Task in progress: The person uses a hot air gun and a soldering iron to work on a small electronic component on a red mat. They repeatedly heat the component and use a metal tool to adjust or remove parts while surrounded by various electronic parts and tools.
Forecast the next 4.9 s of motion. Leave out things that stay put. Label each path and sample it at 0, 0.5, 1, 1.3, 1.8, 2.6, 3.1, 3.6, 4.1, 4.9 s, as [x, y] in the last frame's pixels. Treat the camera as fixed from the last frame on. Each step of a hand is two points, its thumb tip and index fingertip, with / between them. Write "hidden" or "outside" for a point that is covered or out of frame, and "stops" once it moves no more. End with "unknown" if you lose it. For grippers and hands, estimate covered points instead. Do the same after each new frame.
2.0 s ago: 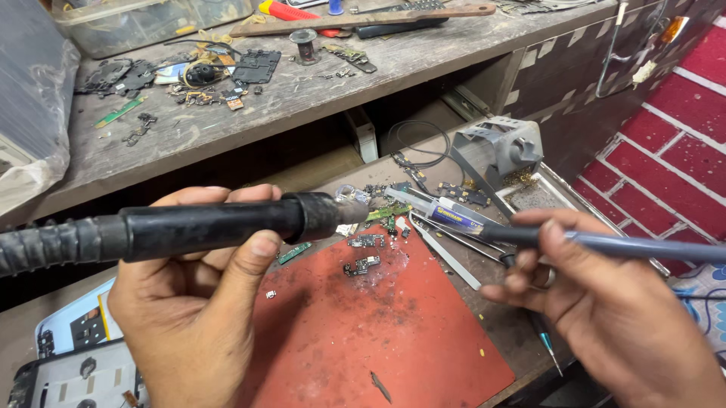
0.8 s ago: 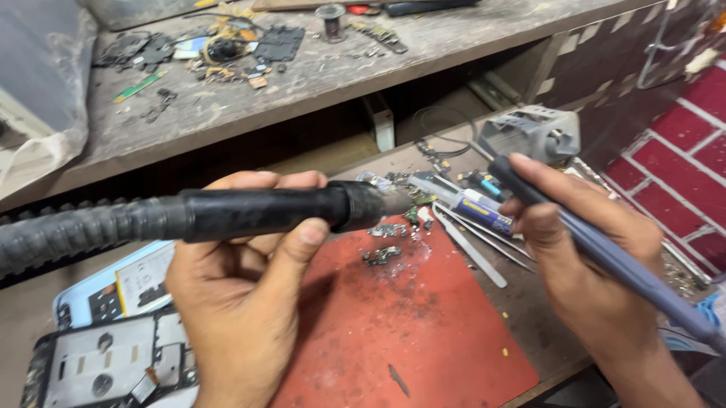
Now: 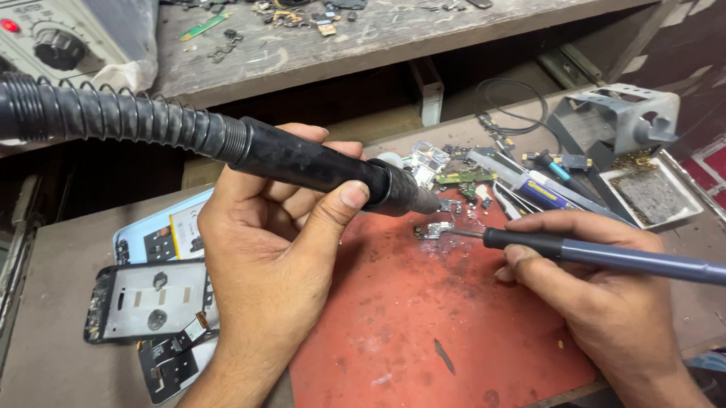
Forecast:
black hot air gun: [318, 168] [297, 189] [295, 196] [296, 198] [301, 201] stops
blue-grey soldering iron: [607, 256] [596, 214] [607, 226] [592, 237] [583, 244] stops
left hand: [353, 191]/[318, 140] [334, 210]/[295, 158] [331, 215]/[289, 163] [332, 216]/[292, 162] [334, 220]/[298, 165] stops
right hand: [522, 257]/[515, 233] [514, 226]/[504, 211] [516, 231]/[507, 219] [509, 240]/[499, 230] [497, 242]/[495, 230] [493, 243]/[493, 230] [497, 244]/[491, 231] [494, 243]/[492, 231] stops

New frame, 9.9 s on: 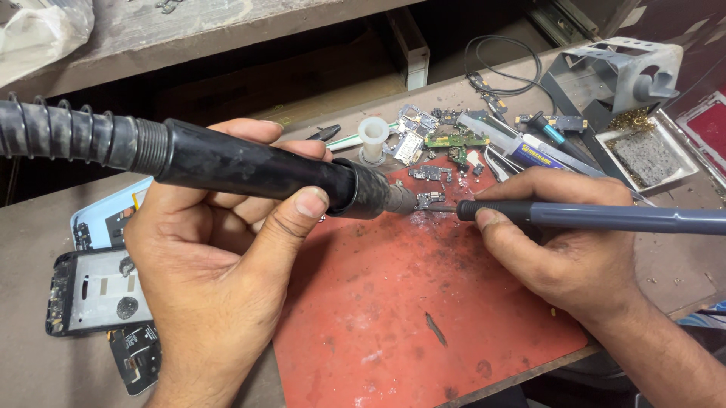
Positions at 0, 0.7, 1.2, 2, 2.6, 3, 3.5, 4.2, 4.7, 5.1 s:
blue-grey soldering iron: [588, 216] [590, 217] [594, 217] [594, 221] [598, 223] [601, 227] stops
left hand: [317, 189]/[272, 130] [315, 192]/[269, 129] [314, 194]/[268, 131] [310, 195]/[264, 132] [306, 188]/[260, 128] [309, 187]/[263, 129] [307, 184]/[260, 123] [300, 190]/[255, 134] stops
right hand: [490, 214]/[484, 205] [491, 214]/[485, 205] [493, 215]/[486, 205] [493, 212]/[491, 204] [495, 211]/[494, 199] [500, 210]/[488, 183] [500, 210]/[485, 189] [501, 208]/[486, 190] [510, 201]/[489, 177] [509, 203]/[486, 178]

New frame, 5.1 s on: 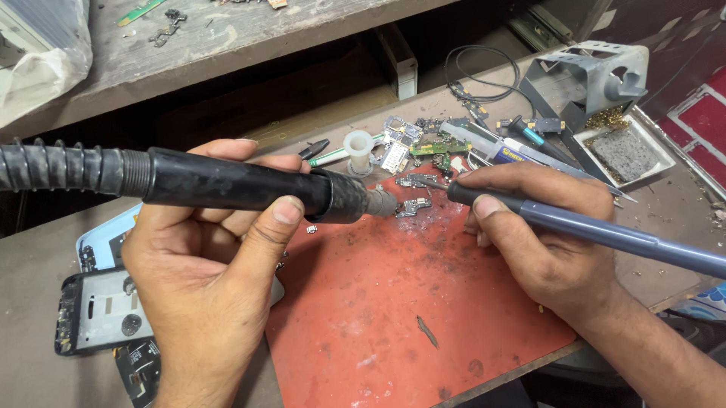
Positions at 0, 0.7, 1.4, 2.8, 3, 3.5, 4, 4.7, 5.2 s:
blue-grey soldering iron: [576, 224] [560, 246] [581, 217] [566, 217] stops
right hand: [487, 204]/[464, 181] [470, 214]/[464, 189] [473, 211]/[465, 194] [464, 221]/[459, 206] stops

